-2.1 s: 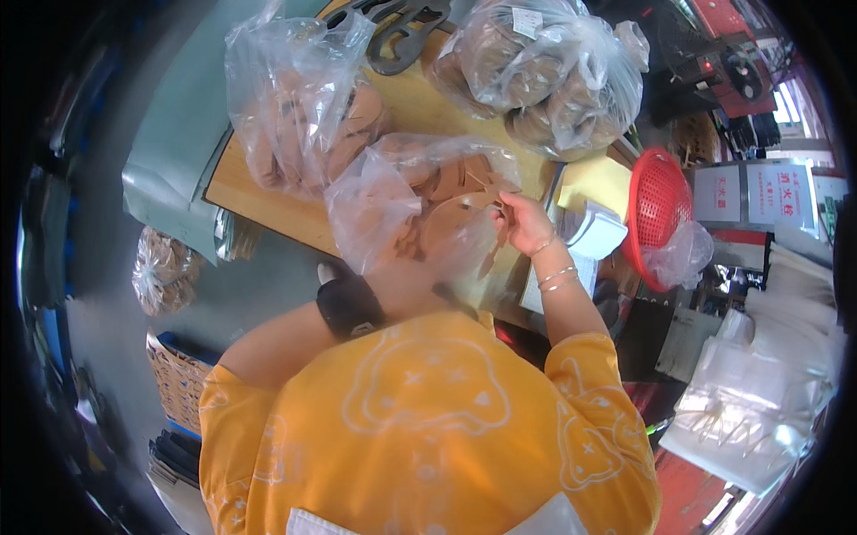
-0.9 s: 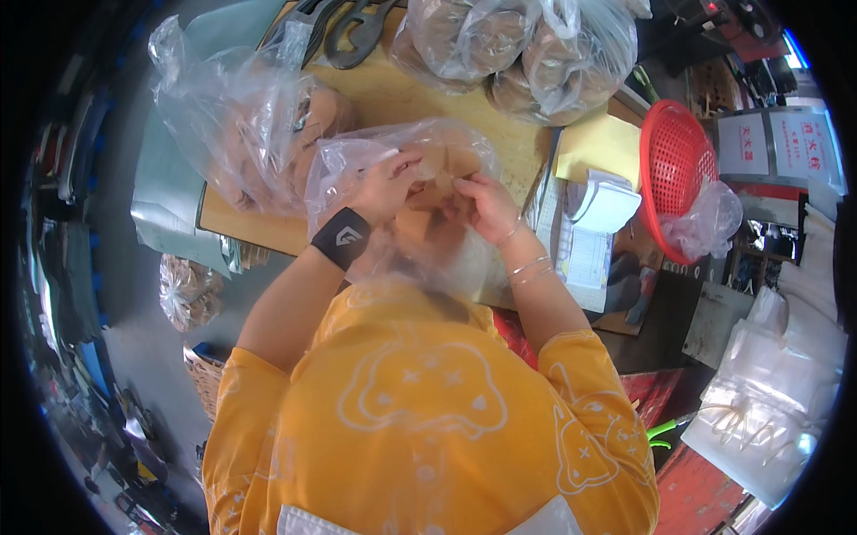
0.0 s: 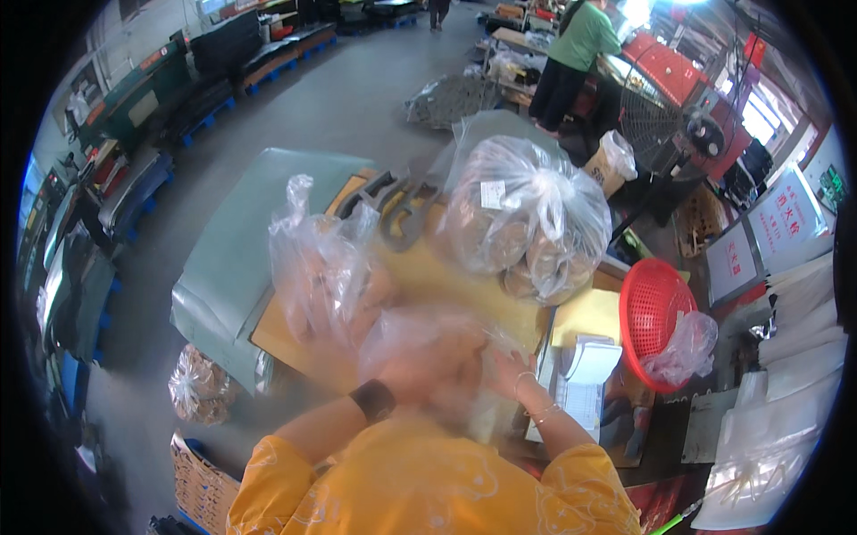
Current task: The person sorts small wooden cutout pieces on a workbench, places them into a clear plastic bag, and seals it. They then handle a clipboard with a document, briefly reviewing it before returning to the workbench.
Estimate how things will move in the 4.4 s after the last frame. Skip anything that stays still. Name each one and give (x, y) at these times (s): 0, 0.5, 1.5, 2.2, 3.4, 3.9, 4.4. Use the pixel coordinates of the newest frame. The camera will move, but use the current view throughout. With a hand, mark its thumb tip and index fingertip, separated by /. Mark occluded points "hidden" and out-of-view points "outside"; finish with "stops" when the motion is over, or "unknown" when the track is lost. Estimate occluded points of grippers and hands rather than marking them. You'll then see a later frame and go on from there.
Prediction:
clear plastic bag of brown cutouts: (431, 358) (429, 364) (440, 380) (439, 334) (437, 334) (415, 336) (439, 338)
left hand: (440, 386)/(444, 367) (350, 316)/(354, 305) (450, 328)/(459, 302) (416, 337)/(415, 309) (397, 359)/(403, 332) (360, 297)/(365, 278) (397, 320)/(386, 277)
right hand: (482, 379)/(496, 349) (565, 298)/(570, 295) (476, 325)/(475, 294) (372, 371)/(370, 355) (393, 375)/(402, 336) (447, 318)/(436, 316) (434, 335)/(436, 321)

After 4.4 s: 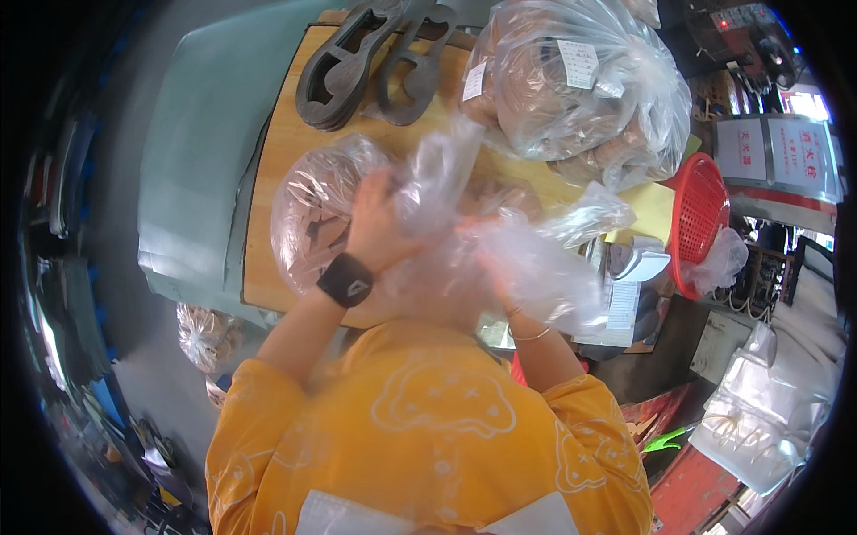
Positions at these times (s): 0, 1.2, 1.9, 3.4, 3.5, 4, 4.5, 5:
clear plastic bag of brown cutouts: (489, 254) (456, 263) (466, 290) (482, 273) (483, 284) (488, 272) (485, 265) (484, 272)
clear plastic bag of stacked brown cutouts: (337, 214) (329, 228) (330, 231) (339, 227) (339, 234) (345, 228) (336, 230) (331, 235)
left hand: (427, 234)/(401, 175) (415, 227)/(425, 225) (424, 228)/(416, 217) (419, 236)/(411, 209) (414, 238)/(408, 214) (396, 276)/(392, 267) (427, 219)/(432, 196) (435, 230)/(441, 211)
right hand: (484, 254)/(478, 225) (470, 282)/(470, 269) (420, 256)/(419, 242) (440, 228)/(430, 214) (434, 219)/(425, 207) (475, 201)/(491, 200) (469, 258)/(475, 248) (420, 254)/(411, 201)

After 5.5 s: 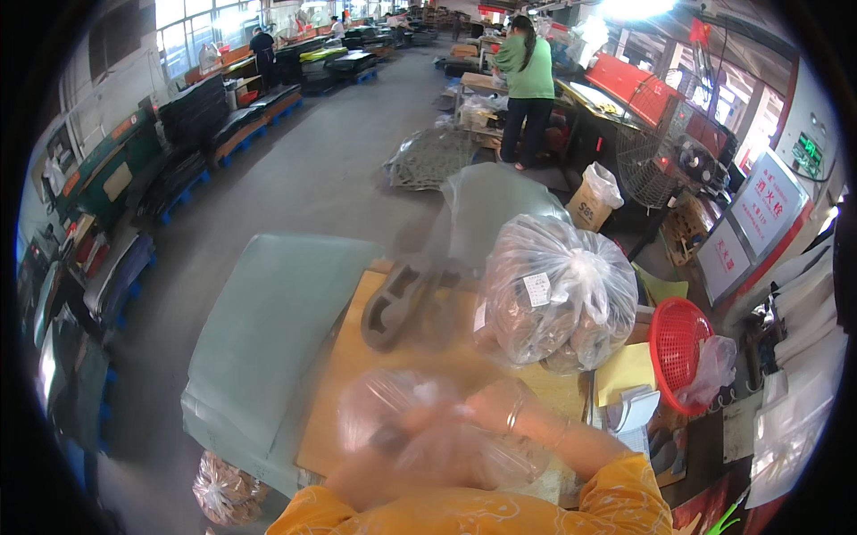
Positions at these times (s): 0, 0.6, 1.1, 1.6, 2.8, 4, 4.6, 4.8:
clear plastic bag of brown cutouts: (489, 448) (497, 432) (497, 434) (492, 438) (495, 431) (181, 476) (190, 465) (195, 463)
clear plastic bag of stacked brown cutouts: (388, 415) (387, 412) (387, 416) (383, 410) (399, 431) (176, 506) (187, 491) (187, 490)
left hand: (454, 413)/(461, 403) (445, 413)/(454, 404) (450, 407)/(452, 396) (446, 408)/(460, 399) (366, 425)/(370, 424) outside/(214, 530) (220, 521)/(226, 519) (225, 528)/(232, 529)
right hand: (469, 414)/(480, 414) (453, 421)/(442, 401) (455, 408)/(451, 396) (463, 411)/(456, 408) (457, 422)/(459, 407) (194, 506)/(191, 498) (199, 488)/(192, 486) (212, 492)/(200, 481)

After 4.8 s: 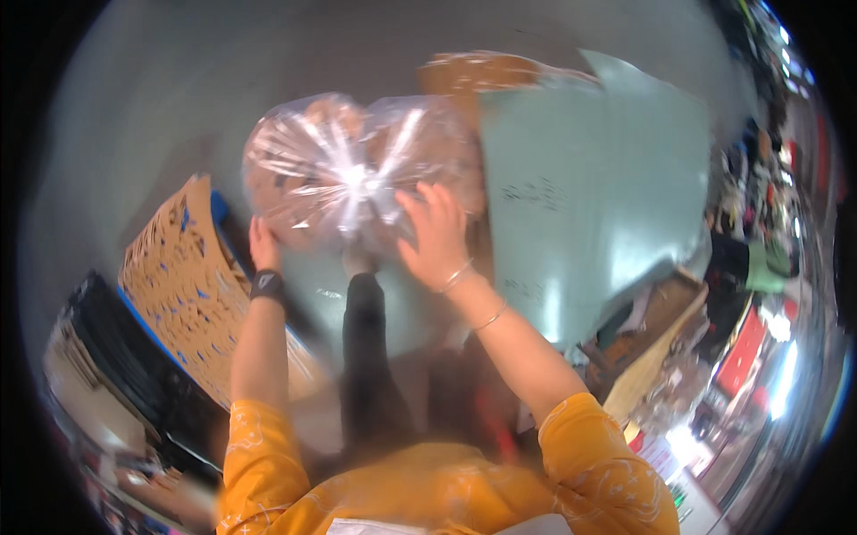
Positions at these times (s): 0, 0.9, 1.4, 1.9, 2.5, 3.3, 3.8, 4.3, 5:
blue clipboard with yellow label sheet: (605, 450) (605, 450) (605, 450) (605, 450) (605, 450) (599, 449) (616, 469) (636, 466) outside
small white notepad: (604, 456) (604, 456) (604, 459) (590, 444) (585, 472) (594, 476) (594, 476) (594, 476) hidden
white sticker label: hidden hidden hidden hidden hidden hidden (598, 459) (621, 465) hidden
white sticker label: hidden hidden hidden hidden hidden hidden (605, 462) (640, 459) hidden
left hand: (259, 222)/(261, 220) (587, 399)/(581, 394) (599, 440)/(594, 434) (588, 441)/(585, 437) (609, 431)/(612, 432) (582, 439)/(593, 430) (592, 456)/(597, 446) (612, 488)/(620, 476) outside
right hand: (404, 242)/(402, 202) (547, 475)/(550, 469) (589, 474)/(590, 470) (580, 453)/(575, 448) (576, 477)/(577, 477) (599, 450)/(592, 446) (611, 478)/(610, 472) (641, 459)/(642, 446) outside

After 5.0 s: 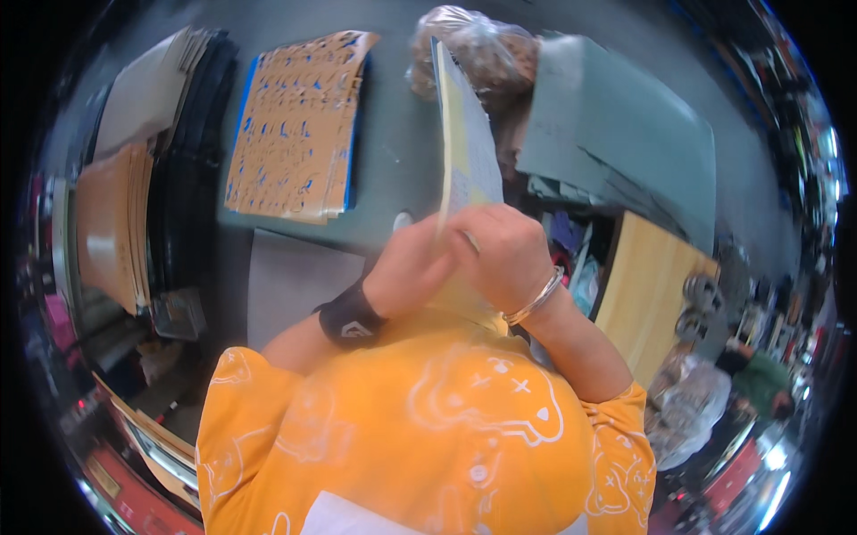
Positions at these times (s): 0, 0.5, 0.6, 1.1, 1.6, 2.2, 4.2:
blue clipboard with yellow label sheet: (465, 160) (384, 42) (386, 19) outside outside outside outside
white sticker label: hidden hidden hidden outside outside hidden (452, 13)
left hand: (458, 251)/(468, 227) (402, 103)/(405, 94) (403, 72)/(408, 65) (415, 1)/(412, 2) outside outside outside
right hand: (459, 233)/(459, 233) (391, 100)/(397, 98) (394, 68)/(397, 67) outside outside outside (446, 21)/(456, 14)

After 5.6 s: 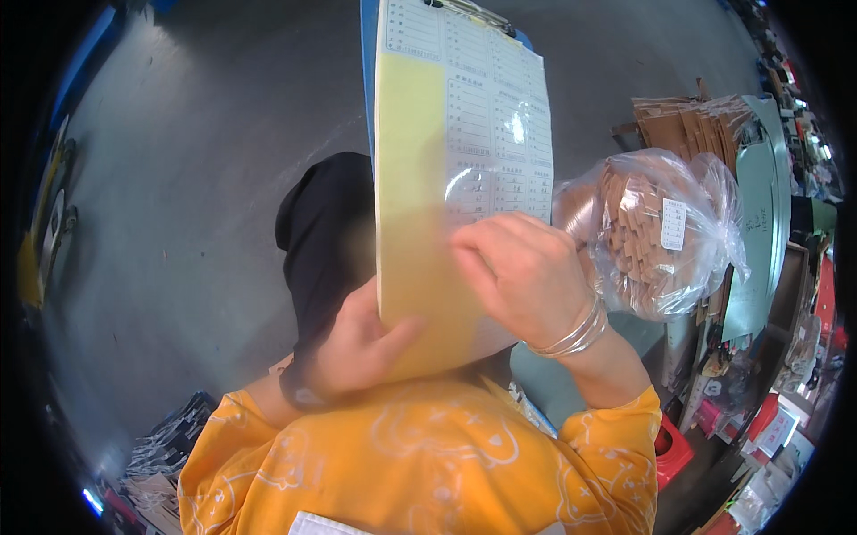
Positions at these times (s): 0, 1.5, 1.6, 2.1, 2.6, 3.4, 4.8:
blue clipboard with yellow label sheet: (458, 181) (464, 145) (457, 145) (432, 129) (336, 144) (350, 144) (448, 97)
white sticker label: (467, 201) (492, 153) (484, 144) (590, 74) (573, 133) (603, 214) (589, 137)
left hand: (430, 318)/(435, 280) (434, 256)/(448, 221) (431, 250)/(443, 215) (376, 200)/(380, 171) (219, 178)/(219, 165) (245, 146)/(233, 137) (402, 196)/(422, 157)
right hand: (466, 253)/(464, 245) (544, 140)/(532, 131) (526, 149)/(521, 123) (607, 80)/(587, 67) (581, 126)/(576, 127) (593, 196)/(593, 191) (491, 134)/(494, 137)

